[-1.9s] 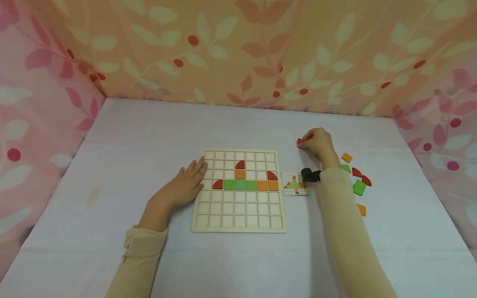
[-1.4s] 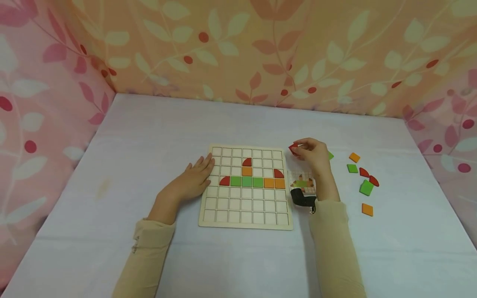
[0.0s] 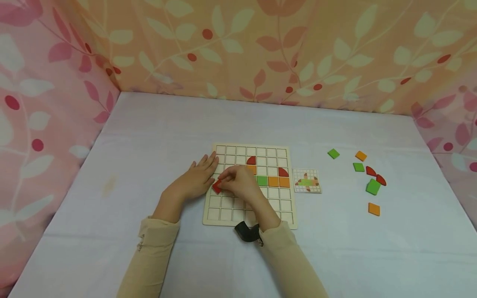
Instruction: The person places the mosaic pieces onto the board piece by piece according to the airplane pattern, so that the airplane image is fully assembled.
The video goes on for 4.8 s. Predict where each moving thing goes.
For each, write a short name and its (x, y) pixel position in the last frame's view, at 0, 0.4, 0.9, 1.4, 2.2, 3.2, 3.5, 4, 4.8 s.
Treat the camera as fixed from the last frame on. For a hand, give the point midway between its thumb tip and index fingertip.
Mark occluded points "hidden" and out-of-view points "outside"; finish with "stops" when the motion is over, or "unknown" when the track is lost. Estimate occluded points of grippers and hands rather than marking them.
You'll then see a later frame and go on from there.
green square tile: (372, 189) (372, 189) (372, 189) (372, 189) (372, 189) (372, 189) (372, 189) (377, 190) (385, 191)
right hand: (216, 183) (214, 183) (215, 189) (216, 190) (213, 189) (255, 174) (288, 174) (340, 179) (385, 188)

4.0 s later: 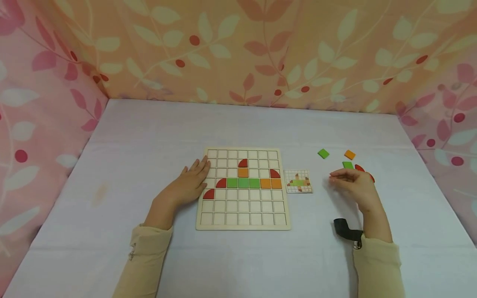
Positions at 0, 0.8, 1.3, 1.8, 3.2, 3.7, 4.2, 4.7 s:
green square tile: (366, 187) (373, 188) (370, 190) (357, 179) (300, 171) (282, 171) (270, 172) (251, 177)
right hand: (330, 178) (374, 185) (373, 190) (359, 178) (301, 170) (283, 170) (271, 172) (252, 177)

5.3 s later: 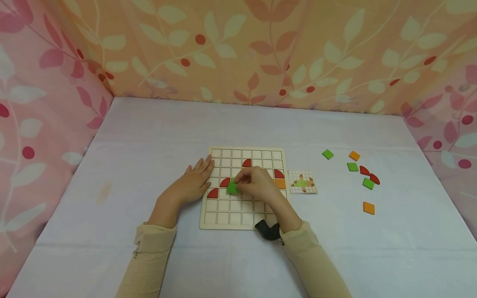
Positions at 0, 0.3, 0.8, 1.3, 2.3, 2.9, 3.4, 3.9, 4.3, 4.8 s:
green square tile: (233, 188) (225, 192) stops
right hand: (235, 186) (227, 190) (225, 191) (226, 191) (304, 156) (356, 165) unknown

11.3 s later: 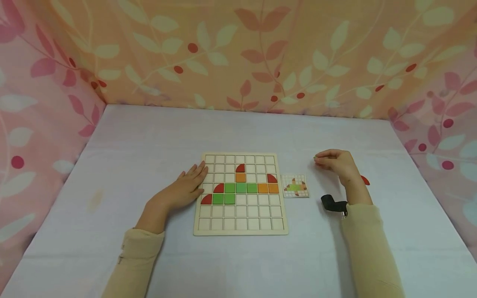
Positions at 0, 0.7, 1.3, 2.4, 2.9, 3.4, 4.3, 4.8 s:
green square tile: (319, 158) (319, 158) (319, 158) (313, 157) (294, 163) (270, 170) (244, 195) (242, 199)
right hand: (316, 159) (325, 156) (322, 158) (316, 157) (298, 161) (273, 168) (247, 194) (245, 198)

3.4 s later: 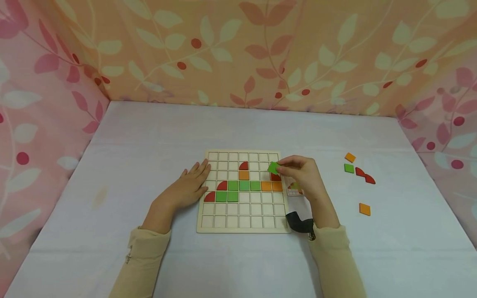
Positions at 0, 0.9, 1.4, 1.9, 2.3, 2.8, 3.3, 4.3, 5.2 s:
green square tile: (274, 168) (248, 194) (246, 197) stops
right hand: (277, 166) (250, 192) (248, 196) (247, 195) (247, 195) (247, 195) (249, 195) (293, 178) (336, 174)

